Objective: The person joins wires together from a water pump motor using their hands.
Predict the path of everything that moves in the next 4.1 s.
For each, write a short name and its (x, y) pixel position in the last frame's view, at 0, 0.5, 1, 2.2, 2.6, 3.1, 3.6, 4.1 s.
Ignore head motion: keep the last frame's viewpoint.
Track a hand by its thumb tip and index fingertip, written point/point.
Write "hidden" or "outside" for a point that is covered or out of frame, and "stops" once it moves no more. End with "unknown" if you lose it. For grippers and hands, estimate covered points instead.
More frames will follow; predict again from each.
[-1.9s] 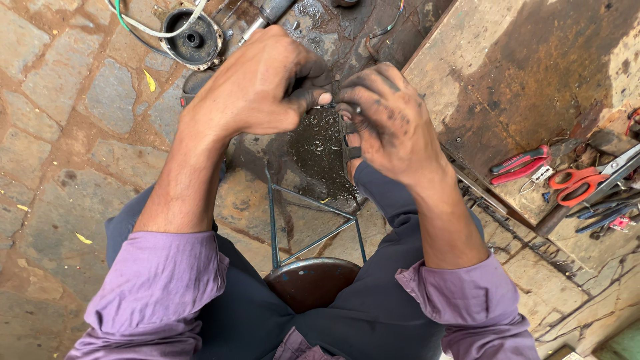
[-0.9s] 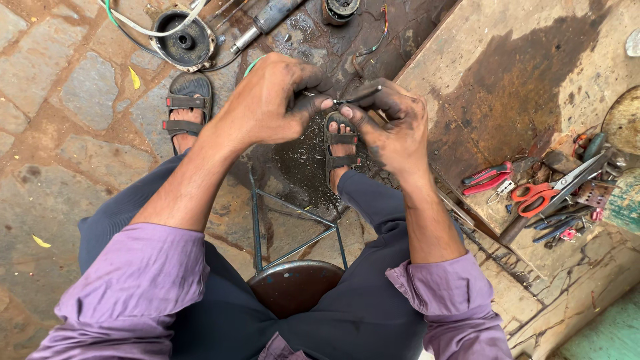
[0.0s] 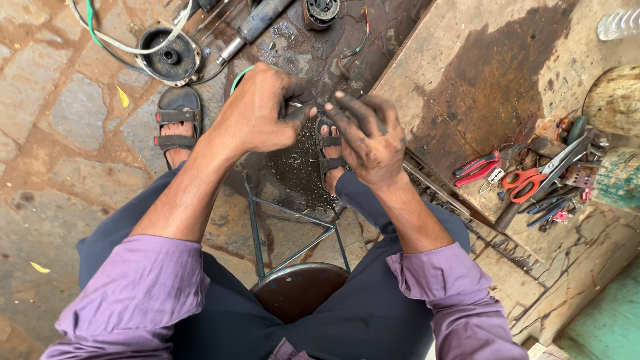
left hand: (304, 112)/(298, 107) (307, 109)/(298, 110) (297, 122)/(310, 120) (308, 110)/(299, 102) (308, 116)/(308, 102) (318, 107)/(321, 87) (285, 63)/(277, 60) (233, 58)/(232, 52)
right hand: (340, 129)/(327, 106) (336, 133)/(328, 110) (371, 86)/(373, 85) (427, 69)/(419, 60) (420, 75)/(406, 79) (342, 109)/(370, 72) (329, 115)/(361, 72) (328, 124)/(341, 82)

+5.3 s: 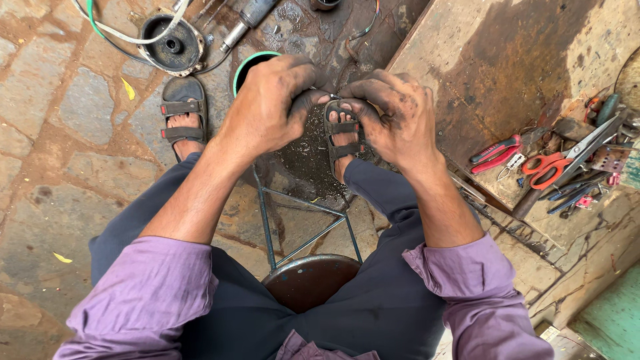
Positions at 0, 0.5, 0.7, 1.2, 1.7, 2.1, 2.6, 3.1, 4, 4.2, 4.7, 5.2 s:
motor lead wires with white and black taped joint: (333, 96) (315, 103) (313, 112) (288, 123) (300, 123) (309, 125) (318, 127) (312, 121) (305, 118) (308, 119) (313, 124) (314, 120)
left hand: (317, 99)/(322, 82) (302, 104)/(300, 71) (311, 127)/(315, 122) (291, 138)/(309, 126) (305, 145)/(314, 118) (316, 149)/(318, 154) (322, 153)/(323, 149) (313, 146)/(323, 146) (302, 144)/(321, 151) (304, 146)/(322, 152) (313, 149)/(322, 152) (304, 141)/(321, 155)
right hand: (348, 103)/(350, 94) (345, 118)/(339, 103) (336, 126)/(340, 118) (332, 138)/(339, 97) (329, 136)/(331, 126) (320, 137)/(320, 128) (325, 138)/(329, 133) (323, 134)/(325, 123) (324, 124)/(321, 122) (318, 129)/(322, 125) (320, 130)/(319, 131) (336, 115)/(329, 114)

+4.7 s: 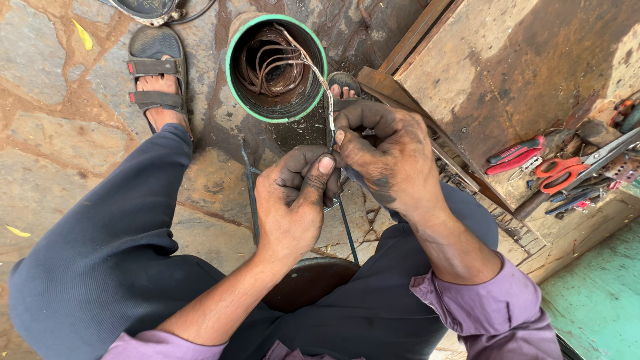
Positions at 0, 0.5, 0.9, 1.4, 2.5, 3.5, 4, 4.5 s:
motor lead wires with white and black taped joint: (332, 128) (338, 127) (337, 124) (330, 127) (330, 128) (363, 108) (361, 103) (354, 110)
left hand: (330, 162)/(339, 163) (326, 160)/(344, 177) (330, 155)/(347, 170) (317, 148)/(334, 176) (316, 144)/(328, 177) (355, 115)/(370, 96) (364, 115)/(370, 106) (358, 124)/(360, 120)
right hand: (341, 138)/(338, 136) (366, 122)/(354, 118) (346, 142)/(347, 138) (334, 138)/(324, 136) (340, 137)/(326, 133) (380, 140)/(387, 128) (386, 130)/(375, 134) (384, 128)/(380, 127)

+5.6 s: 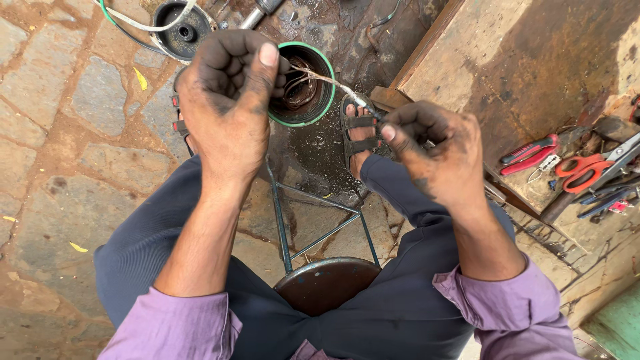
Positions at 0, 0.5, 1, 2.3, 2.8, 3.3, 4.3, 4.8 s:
motor lead wires with white and black taped joint: (364, 104) (370, 111) (369, 101) (372, 99) (363, 101) (354, 91) (368, 101) (362, 105)
left hand: (269, 48)/(266, 50) (243, 27)/(224, 15) (384, 128)/(388, 126) (378, 121)/(390, 116) (371, 114)/(389, 105) (366, 109)/(378, 89) (293, 53)/(311, 46) (337, 106)/(358, 85)
right hand: (386, 128)/(390, 125) (392, 135)/(395, 129) (394, 118)/(411, 100) (446, 93)/(457, 86) (396, 111)/(407, 100) (432, 73)/(441, 73) (438, 53)/(453, 45) (380, 123)/(382, 110)

